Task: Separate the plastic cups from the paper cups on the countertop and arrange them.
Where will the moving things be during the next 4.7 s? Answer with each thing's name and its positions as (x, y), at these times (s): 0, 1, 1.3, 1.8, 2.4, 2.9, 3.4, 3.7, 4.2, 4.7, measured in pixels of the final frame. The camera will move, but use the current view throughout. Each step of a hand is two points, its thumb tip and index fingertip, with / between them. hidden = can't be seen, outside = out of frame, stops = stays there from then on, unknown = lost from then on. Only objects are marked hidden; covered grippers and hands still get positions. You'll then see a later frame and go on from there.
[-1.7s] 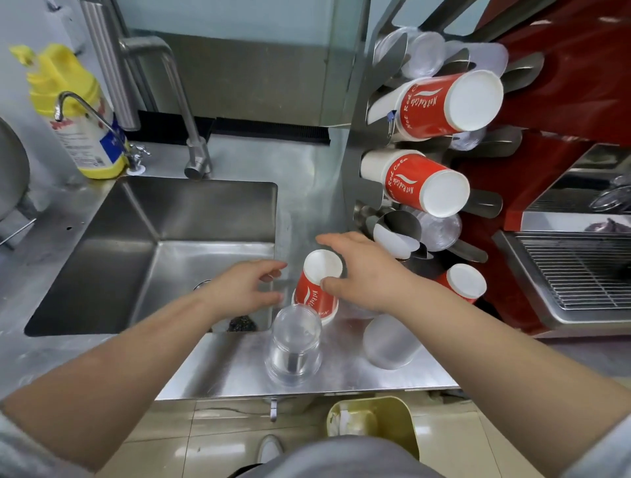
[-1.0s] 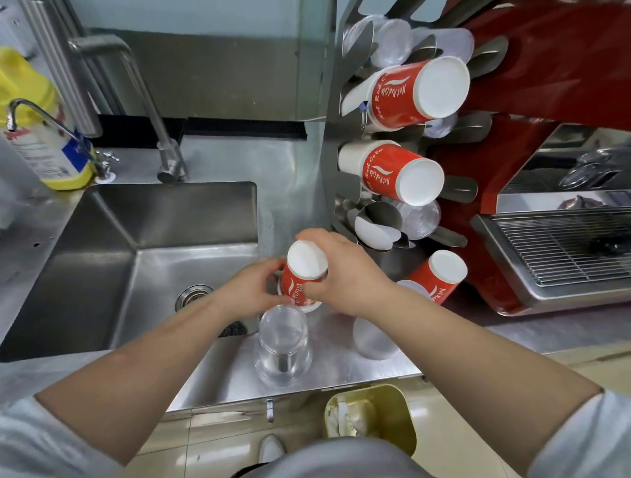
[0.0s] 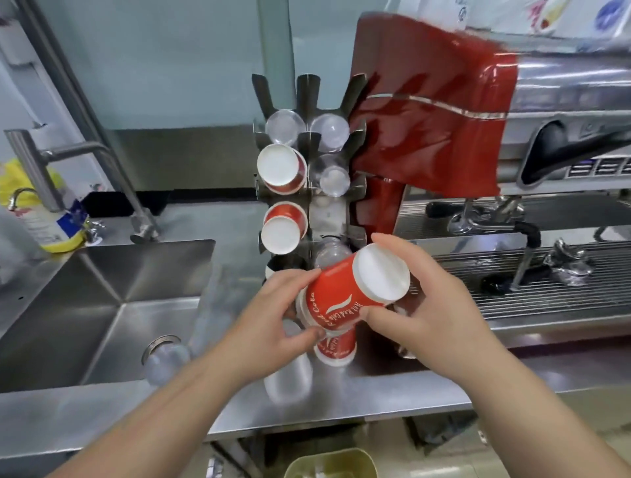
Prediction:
red paper cup: (350, 289) (343, 297) (340, 308) (338, 324) (338, 325) (342, 326) (343, 327) (342, 328) (346, 300) (318, 253)
left hand: (324, 331)/(323, 270) (333, 316)/(341, 288) (336, 320)/(348, 289) (333, 327)/(345, 305) (328, 326)/(344, 303) (341, 335)/(356, 291) (337, 337)/(359, 304) (333, 336)/(356, 303) (339, 320)/(360, 273) (304, 285)/(322, 215)
right hand: (362, 312)/(369, 243) (342, 308)/(350, 264) (339, 317)/(352, 266) (337, 332)/(350, 295) (344, 337)/(362, 287) (329, 360)/(369, 326) (333, 357)/(358, 328) (323, 355)/(353, 322) (329, 332)/(358, 292) (311, 286)/(342, 233)

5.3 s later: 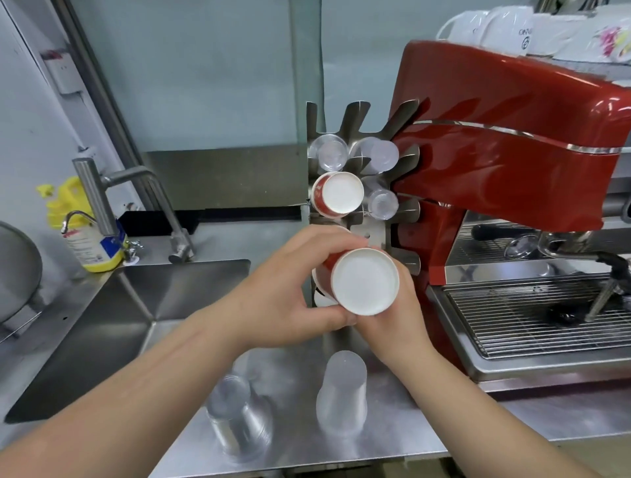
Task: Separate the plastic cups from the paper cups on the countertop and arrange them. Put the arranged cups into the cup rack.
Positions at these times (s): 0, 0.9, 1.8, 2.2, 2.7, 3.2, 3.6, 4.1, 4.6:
red paper cup: (357, 279) (345, 269) (347, 261) stops
frosted plastic cup stack: (342, 393) (342, 393) (342, 393) (342, 393) (342, 393) (344, 392) (345, 393) (368, 389) (389, 365)
left hand: (358, 311)/(364, 242) (344, 295)/(353, 243) (341, 283)/(349, 234) (339, 288)/(346, 236) (324, 299)/(324, 279) (340, 411)/(342, 355) (349, 423)/(345, 372) (374, 418)/(384, 364) (397, 394)/(409, 343)
right hand: (336, 296)/(358, 257) (333, 272)/(351, 240) (335, 268)/(343, 237) (335, 279)/(343, 245) (356, 292)/(354, 291) (358, 411)/(352, 362) (338, 422)/(348, 373) (358, 420)/(375, 367) (381, 396)/(396, 349)

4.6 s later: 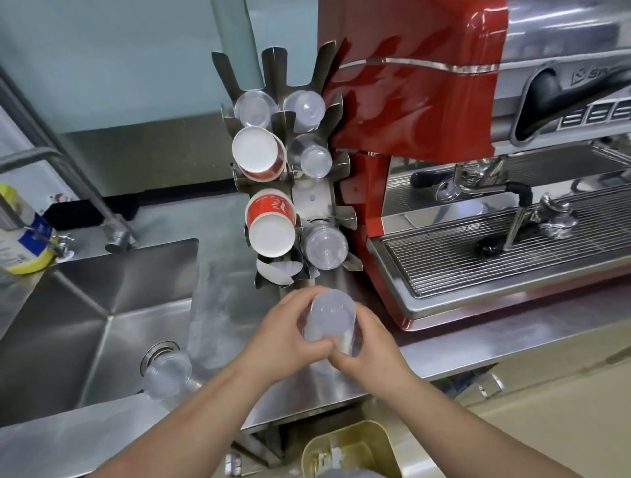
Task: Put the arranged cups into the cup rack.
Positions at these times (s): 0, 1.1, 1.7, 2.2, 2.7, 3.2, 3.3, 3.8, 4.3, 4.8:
frosted plastic cup stack: (330, 319) (350, 294) (356, 196) (322, 130) (316, 99) (309, 81) (311, 81) (309, 63) (307, 74) (302, 94)
left hand: (332, 343)/(339, 295) (360, 320)/(365, 271) (368, 231)/(381, 171) (318, 153)/(336, 98) (308, 123)/(326, 70) (304, 101)/(317, 57) (305, 101)/(316, 54) (309, 86)/(317, 28) (307, 94)/(314, 51) (296, 108)/(305, 75)
right hand: (321, 348)/(335, 303) (337, 325)/(349, 272) (339, 238)/(349, 173) (302, 166)/(318, 115) (297, 138)/(316, 80) (294, 116)/(315, 69) (293, 115)/(315, 69) (292, 96)/(317, 53) (303, 103)/(314, 68) (314, 122)/(313, 85)

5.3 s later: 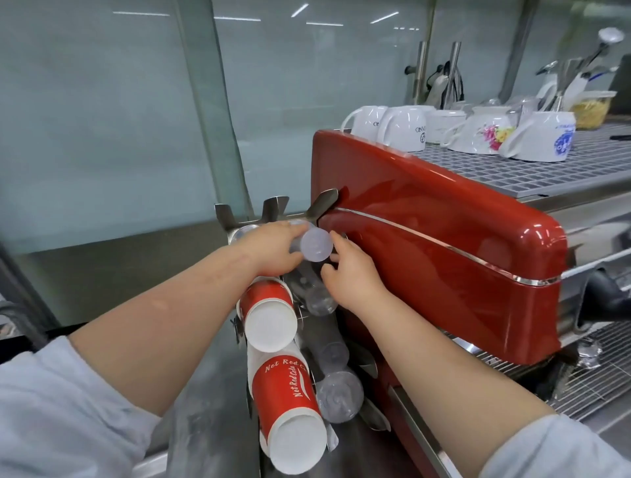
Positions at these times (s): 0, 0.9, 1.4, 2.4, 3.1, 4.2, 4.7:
frosted plastic cup stack: (314, 243) (290, 242) stops
frosted plastic cup: (327, 345) (327, 345) (327, 345) (317, 340) (347, 356) (304, 244) (303, 236)
left hand: (302, 251)/(310, 223) (273, 267)/(298, 246) (260, 277)/(281, 247) (262, 271)/(280, 244) (262, 272)/(279, 244) (262, 270)/(271, 234) (261, 269)/(270, 235)
right hand: (330, 267)/(326, 233) (335, 357)/(331, 331) (337, 382)/(315, 334) (334, 372)/(321, 335) (369, 401)/(361, 343) (321, 254)/(320, 215) (327, 247)/(319, 210)

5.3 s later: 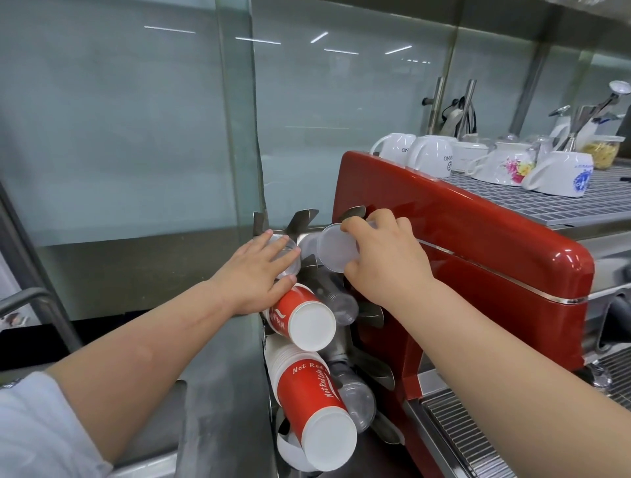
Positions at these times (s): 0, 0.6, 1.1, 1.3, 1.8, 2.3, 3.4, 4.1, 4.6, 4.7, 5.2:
frosted plastic cup: (339, 247) (330, 247) (317, 249) (317, 250) (324, 249) hidden (336, 248) stops
clear plastic cup stack: hidden hidden hidden hidden hidden outside outside outside outside (511, 477) (453, 395)
left hand: (295, 275)/(299, 245) (294, 275)/(299, 246) (294, 275)/(302, 246) (294, 274)/(302, 246) (286, 268)/(298, 251) (170, 373)/(170, 369) outside outside outside/(411, 416) outside/(433, 398) (397, 397)/(424, 313)
right hand: (356, 257)/(348, 223) (350, 260)/(340, 226) (340, 268)/(328, 240) (338, 269)/(328, 239) (343, 259)/(343, 248) (220, 332)/(213, 303) outside outside outside outside/(575, 465) (484, 460)/(503, 378)

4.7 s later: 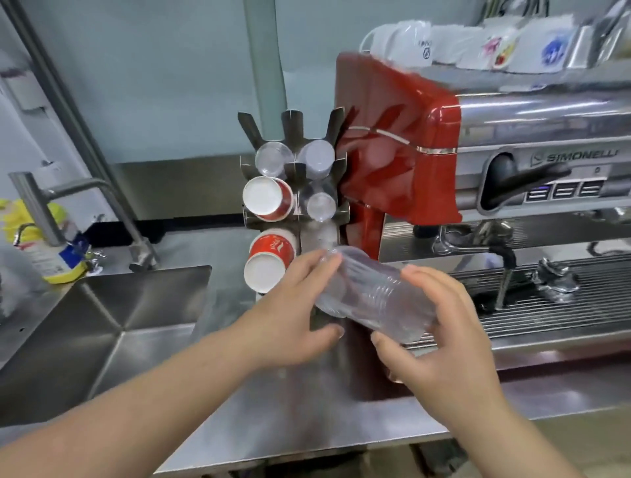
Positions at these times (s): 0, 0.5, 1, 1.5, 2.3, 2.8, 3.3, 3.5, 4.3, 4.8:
clear plastic cup stack: (373, 294) (344, 238) (334, 199) (328, 195) (325, 188) (320, 192) (321, 201) stops
left hand: (341, 325)/(338, 247) (314, 247)/(347, 185) (310, 202)/(353, 168) (308, 204)/(345, 172) (309, 193)/(347, 161) (309, 189)/(337, 174) (310, 196)/(336, 182) (310, 196)/(333, 185) (314, 197)/(327, 188) (313, 195)/(325, 188)
right hand: (380, 335)/(396, 271) (341, 270)/(362, 212) (315, 215)/(337, 169) (313, 207)/(330, 162) (316, 199)/(329, 155) (310, 205)/(324, 165) (310, 211)/(336, 172) (311, 214)/(338, 174) (308, 214)/(328, 190) (309, 213)/(329, 187)

